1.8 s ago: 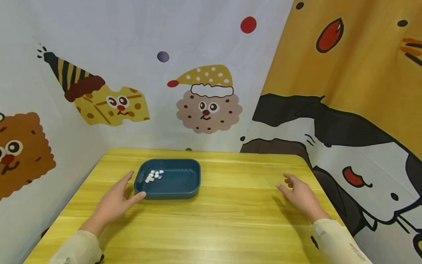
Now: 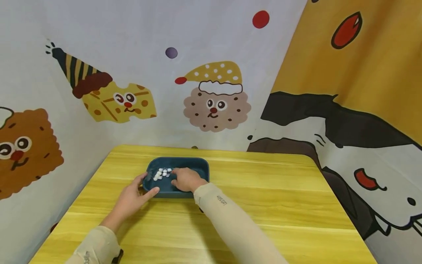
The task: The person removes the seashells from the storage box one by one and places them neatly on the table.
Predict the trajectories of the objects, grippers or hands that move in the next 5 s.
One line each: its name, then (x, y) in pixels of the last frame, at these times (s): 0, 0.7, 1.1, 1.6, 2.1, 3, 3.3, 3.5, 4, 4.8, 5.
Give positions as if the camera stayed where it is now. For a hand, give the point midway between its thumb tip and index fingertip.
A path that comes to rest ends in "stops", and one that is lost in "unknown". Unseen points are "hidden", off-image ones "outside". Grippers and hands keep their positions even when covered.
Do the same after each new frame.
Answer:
small purplish seashell: (167, 175) hidden hidden (177, 179) (177, 183) (178, 181) (178, 180) (178, 179) (193, 160) (225, 171) (225, 176)
right hand: (172, 178) (171, 182) (177, 182) (179, 179) (175, 181) (176, 180) (178, 179) (178, 175) (193, 159) (227, 171) (227, 175)

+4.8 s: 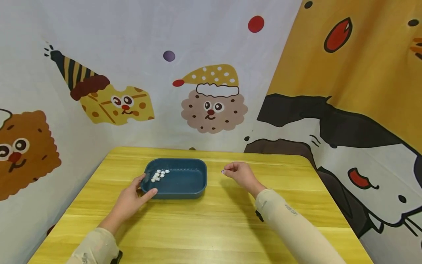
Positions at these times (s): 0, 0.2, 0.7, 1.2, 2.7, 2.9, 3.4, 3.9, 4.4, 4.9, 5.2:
small purplish seashell: (223, 172) (222, 177) (221, 179) (216, 183) stops
right hand: (224, 172) (225, 176) (222, 179) (217, 184) (217, 184) (218, 182) (219, 182) (219, 181) (205, 156) (164, 172) (161, 178)

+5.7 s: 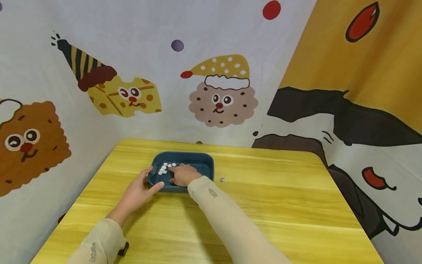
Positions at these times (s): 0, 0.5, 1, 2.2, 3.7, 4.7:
small white seashell: hidden hidden hidden hidden (193, 164) (233, 176)
right hand: (169, 176) (186, 178) (182, 176) (182, 176) (194, 165) (236, 179)

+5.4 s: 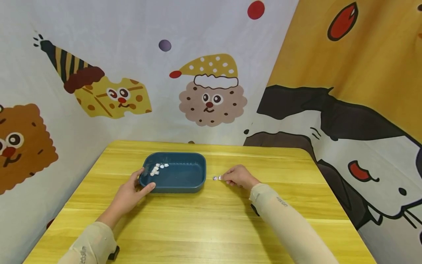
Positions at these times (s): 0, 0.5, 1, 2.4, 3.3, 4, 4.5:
right hand: (223, 181) (223, 181) (223, 181) (194, 159) (157, 173) (160, 180) (174, 179)

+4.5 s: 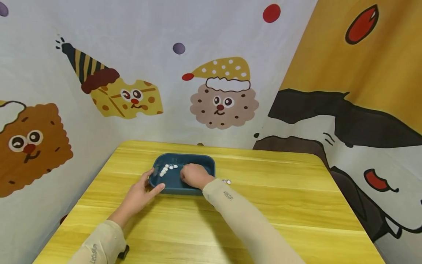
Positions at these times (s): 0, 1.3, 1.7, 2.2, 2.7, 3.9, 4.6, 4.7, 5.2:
small white seashell: hidden hidden hidden (198, 165) (241, 176) (235, 182) stops
right hand: (183, 181) (181, 181) (182, 182) (199, 167) (243, 178) (238, 184) stops

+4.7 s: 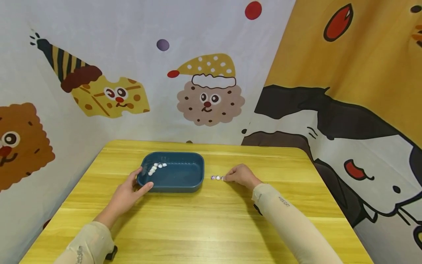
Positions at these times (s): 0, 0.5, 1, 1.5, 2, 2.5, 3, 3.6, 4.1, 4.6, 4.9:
small white seashell: (164, 164) (164, 164) (164, 164) (164, 164) (164, 164) (164, 164) (163, 165) (168, 172) (172, 178) stops
right hand: (226, 179) (226, 180) (226, 179) (227, 171) (186, 153) (168, 164) (163, 168) (166, 176) (173, 180) stops

